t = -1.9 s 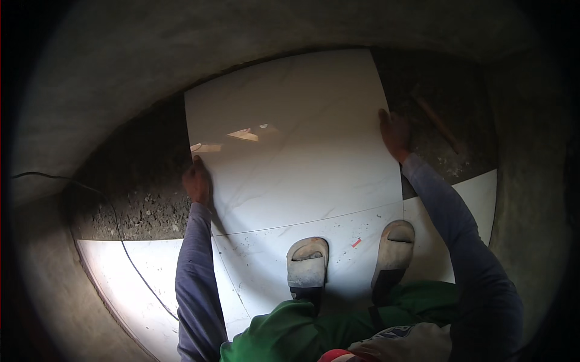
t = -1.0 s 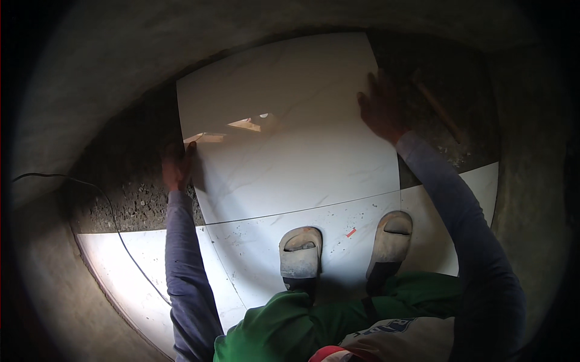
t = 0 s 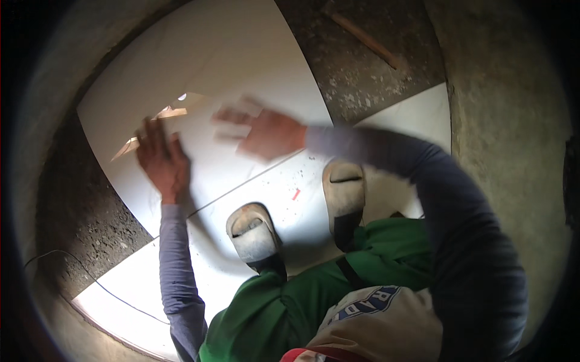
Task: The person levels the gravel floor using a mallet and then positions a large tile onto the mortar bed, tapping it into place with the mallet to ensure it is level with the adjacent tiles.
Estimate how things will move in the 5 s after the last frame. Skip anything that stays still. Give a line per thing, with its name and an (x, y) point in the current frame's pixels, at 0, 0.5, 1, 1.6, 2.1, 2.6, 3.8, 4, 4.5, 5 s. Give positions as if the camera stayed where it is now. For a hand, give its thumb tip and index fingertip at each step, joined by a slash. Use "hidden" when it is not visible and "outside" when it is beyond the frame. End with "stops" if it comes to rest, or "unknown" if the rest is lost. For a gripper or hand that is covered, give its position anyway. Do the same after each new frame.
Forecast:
large white marble-look tile: (199, 100) (199, 100) (199, 100) (199, 100) (199, 100) (199, 100) (201, 109) stops
wooden-handled hammer: (358, 34) (358, 34) (349, 37) (344, 38) (342, 36) (358, 46) (358, 46) (351, 38) (388, 144) (371, 203)
left hand: (176, 136)/(158, 118) (131, 200)/(109, 202) (262, 158)/(242, 128) (280, 161)/(262, 128) (268, 157)/(251, 126) (151, 166)/(126, 163) (115, 190)/(123, 199) (115, 190)/(123, 202) (113, 184)/(117, 195) (110, 184)/(111, 200)
right hand: (243, 151)/(222, 138) (379, 58)/(382, 44) (361, 59)/(362, 51) (353, 64)/(357, 52) (349, 61)/(353, 53) (353, 59)/(361, 53) (321, 68)/(331, 69) (353, 49)/(361, 43) (390, 169)/(400, 166) (370, 234)/(374, 234)

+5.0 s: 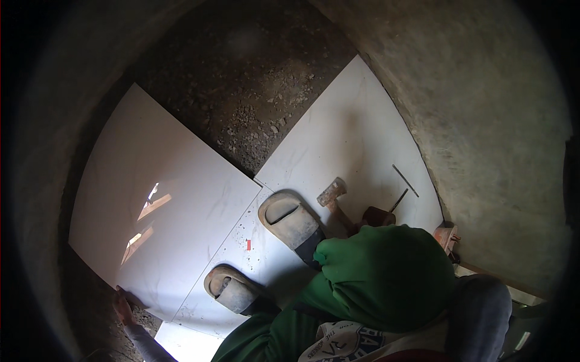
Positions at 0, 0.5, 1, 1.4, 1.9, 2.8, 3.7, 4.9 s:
large white marble-look tile: (156, 201) (157, 204) (152, 210) (194, 176) (234, 88) (258, 75) (250, 69) (253, 65)
left hand: (116, 286)/(123, 298) (113, 285)/(118, 283) (108, 280)/(119, 278) (116, 264)/(133, 263) (147, 145)/(163, 148) (155, 143)/(163, 144) (151, 113)/(166, 120) (155, 104)/(156, 105)
right hand: (353, 239)/(357, 237) (347, 195)/(350, 193) (205, 149)/(216, 150) (277, 95)/(286, 112) (320, 34)/(323, 42) (308, 117)/(298, 125) (325, 107)/(310, 121) (311, 92)/(298, 106)

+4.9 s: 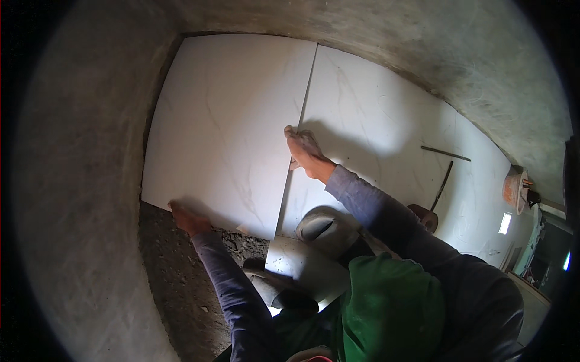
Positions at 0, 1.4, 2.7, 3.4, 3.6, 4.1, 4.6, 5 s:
large white marble-look tile: (227, 127) (219, 133) (260, 159) (262, 166) (267, 167) (264, 187) (269, 177) (233, 146)
left hand: (177, 200)/(180, 195) (170, 203)/(184, 199) (172, 187)/(174, 206) (181, 189)/(186, 204) (181, 189)/(188, 199) (182, 190)/(183, 201) (180, 190)/(187, 203) (182, 199)/(189, 205)
right hand: (285, 127)/(287, 140) (286, 132)/(297, 148) (280, 142)/(298, 145) (284, 140)/(306, 138) (284, 142)/(305, 138) (282, 144)/(304, 140) (284, 140)/(305, 137) (281, 145)/(295, 152)

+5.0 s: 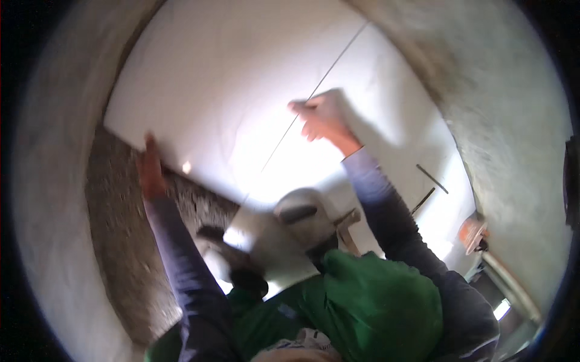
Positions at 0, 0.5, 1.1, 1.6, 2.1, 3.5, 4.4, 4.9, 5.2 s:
large white marble-look tile: (231, 86) (237, 59) (235, 55) (233, 56) (234, 57) (245, 74) (278, 129) (261, 114) (258, 85)
left hand: (147, 134)/(152, 141) (148, 131)/(158, 139) (149, 134)/(159, 143) (145, 137)/(158, 139) (132, 137)/(144, 139) (158, 146)/(152, 143) (164, 137)/(170, 143) (173, 148)/(187, 141) (172, 146)/(186, 150)
right hand: (291, 106)/(300, 119) (298, 105)/(302, 122) (300, 105)/(304, 125) (302, 105)/(304, 125) (297, 100)/(303, 121) (318, 115)/(316, 123) (337, 106)/(339, 115) (340, 102)/(347, 114) (345, 97)/(344, 106)

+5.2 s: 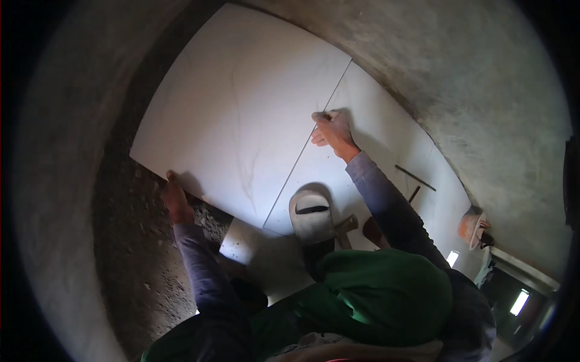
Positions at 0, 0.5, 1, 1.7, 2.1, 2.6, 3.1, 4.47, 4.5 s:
large white marble-look tile: (240, 113) (246, 104) (244, 115) (268, 140) (269, 136) (236, 116) (246, 105) (176, 48) (176, 48)
left hand: (170, 171)/(182, 176) (170, 170)/(182, 177) (173, 173)/(186, 176) (174, 173)/(183, 172) (178, 172)/(184, 169) (178, 173)/(187, 177) (168, 168)/(181, 173) (119, 318)/(118, 312) (115, 318)/(115, 314)
right hand: (315, 114)/(316, 123) (316, 109)/(318, 121) (316, 105)/(322, 119) (331, 97)/(332, 102) (335, 96)/(337, 103) (321, 107)/(327, 118) (320, 106)/(319, 120) (438, 219)/(442, 173) (442, 221)/(447, 182)

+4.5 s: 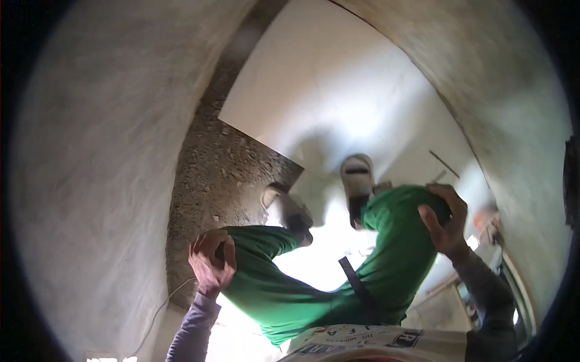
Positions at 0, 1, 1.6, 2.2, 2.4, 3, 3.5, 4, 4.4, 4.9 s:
large white marble-look tile: (308, 81) (308, 81) (308, 81) (305, 112) (310, 103) (310, 103) (214, 67) (179, 94) (220, 42) (220, 42)
left hand: (229, 242)/(227, 239) (287, 289)/(281, 286) (327, 177)/(329, 172) (320, 172)/(322, 181) (319, 178)/(322, 184) (305, 206)/(312, 210) (179, 204)/(191, 206) (328, 318)/(311, 307) (293, 307)/(287, 298) (279, 304)/(266, 294)
right hand: (425, 208)/(433, 190) (363, 255)/(370, 253) (360, 110)/(370, 116) (368, 113)/(369, 120) (367, 117)/(369, 122) (378, 132)/(377, 139) (235, 33)/(250, 49) (172, 31)/(196, 28) (338, 194)/(345, 188) (349, 334)/(351, 336)

